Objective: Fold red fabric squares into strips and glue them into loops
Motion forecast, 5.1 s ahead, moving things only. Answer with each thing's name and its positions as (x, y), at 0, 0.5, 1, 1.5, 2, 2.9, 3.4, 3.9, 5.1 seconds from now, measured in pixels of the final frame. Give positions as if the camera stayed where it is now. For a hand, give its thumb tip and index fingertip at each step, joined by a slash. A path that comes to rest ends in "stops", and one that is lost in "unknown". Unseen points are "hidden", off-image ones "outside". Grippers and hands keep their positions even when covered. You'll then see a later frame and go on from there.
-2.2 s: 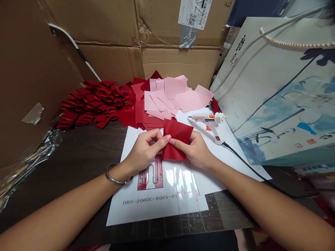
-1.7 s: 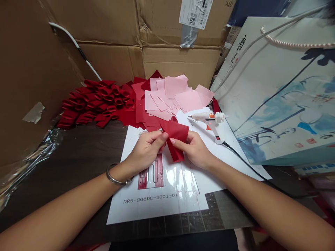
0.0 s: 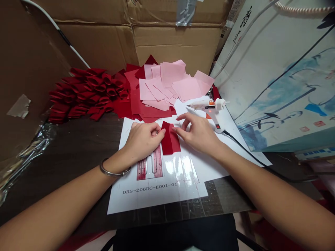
left hand: (165, 130)/(156, 141) (164, 129)/(164, 131) (162, 137)/(169, 134) (166, 140)/(170, 132) (167, 142)/(168, 132) (166, 140)/(169, 130) (169, 143)/(168, 129) (168, 143)/(169, 128) (169, 143)/(167, 125)
right hand: (172, 128)/(174, 123) (174, 141)/(174, 141) (181, 135)/(171, 129) (175, 140)/(171, 129) (174, 144)/(169, 128) (174, 144)/(168, 127) (174, 143)/(167, 126) (175, 143)/(167, 127) (187, 133)/(173, 126)

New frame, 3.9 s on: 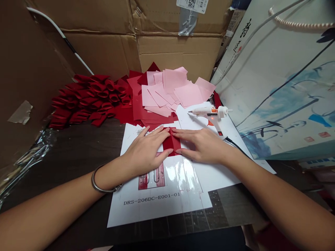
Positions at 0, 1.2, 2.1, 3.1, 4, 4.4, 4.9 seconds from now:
left hand: (171, 150)/(171, 135) (172, 150)/(170, 132) (171, 143)/(166, 117) (160, 132)/(157, 109) (163, 141)/(168, 126) (160, 131)/(165, 124) (169, 145)/(173, 144)
right hand: (178, 151)/(170, 133) (190, 140)/(175, 132) (182, 132)/(182, 132) (181, 141)/(179, 145) (178, 152)/(172, 144) (177, 154)/(170, 145) (178, 155)/(174, 153)

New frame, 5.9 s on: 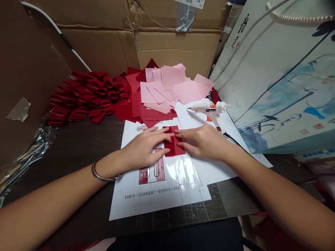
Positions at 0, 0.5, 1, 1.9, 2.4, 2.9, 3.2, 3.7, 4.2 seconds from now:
right hand: (182, 142)/(175, 139) (181, 142)/(175, 138) (181, 142)/(174, 138) (182, 141)/(175, 140) (183, 141)/(175, 139) (184, 137)/(179, 138) (190, 128)/(186, 132) (190, 130)/(187, 132) (187, 152)/(186, 149)

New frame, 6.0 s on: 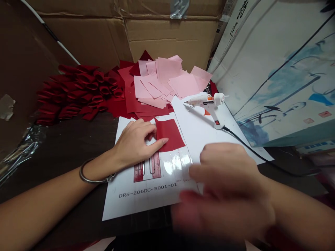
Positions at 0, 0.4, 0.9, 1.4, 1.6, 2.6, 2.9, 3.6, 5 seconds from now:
red fabric square: (170, 135) (166, 140) (166, 147) (169, 145) (170, 145) (174, 142) stops
left hand: (166, 139)/(150, 143) (162, 136)/(165, 129) (164, 134)/(168, 119) (164, 137)/(166, 122) (163, 137)/(166, 124) (168, 150)/(170, 145) (168, 146)/(173, 140) (171, 154)/(173, 144) (171, 154)/(173, 145)

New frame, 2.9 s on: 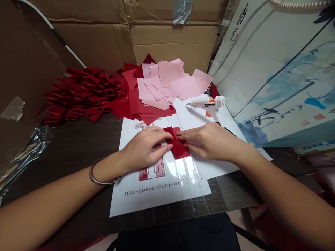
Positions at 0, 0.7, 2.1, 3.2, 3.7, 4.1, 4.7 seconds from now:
left hand: (171, 146)/(176, 141) (174, 154)/(176, 144) stops
right hand: (188, 144)/(178, 144) (185, 144)/(182, 143) (186, 121)/(191, 128) (179, 153)/(166, 122) (179, 133)/(179, 133) (177, 148)/(182, 147) (182, 155)/(189, 142)

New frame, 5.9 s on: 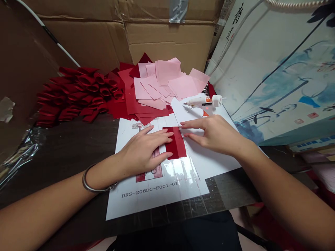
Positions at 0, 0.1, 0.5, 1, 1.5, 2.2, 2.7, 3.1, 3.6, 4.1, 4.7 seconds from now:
left hand: (170, 154)/(172, 141) (170, 154)/(173, 142) (170, 153)/(173, 141) (170, 153)/(172, 141) (170, 153)/(172, 141) (168, 151)/(172, 140) (169, 151)/(172, 139) (168, 150)/(172, 139) (169, 150)/(173, 137) (170, 152)/(171, 136) (160, 149)/(171, 134)
right hand: (187, 134)/(179, 128) (188, 133)/(179, 128) (183, 142)/(175, 136) (182, 143)/(181, 144) (181, 143)/(173, 137) (182, 144)/(172, 135) (181, 135)/(173, 116) (180, 136)/(173, 132) (182, 143)/(173, 135) (179, 149)/(166, 146) (188, 166)/(174, 162)

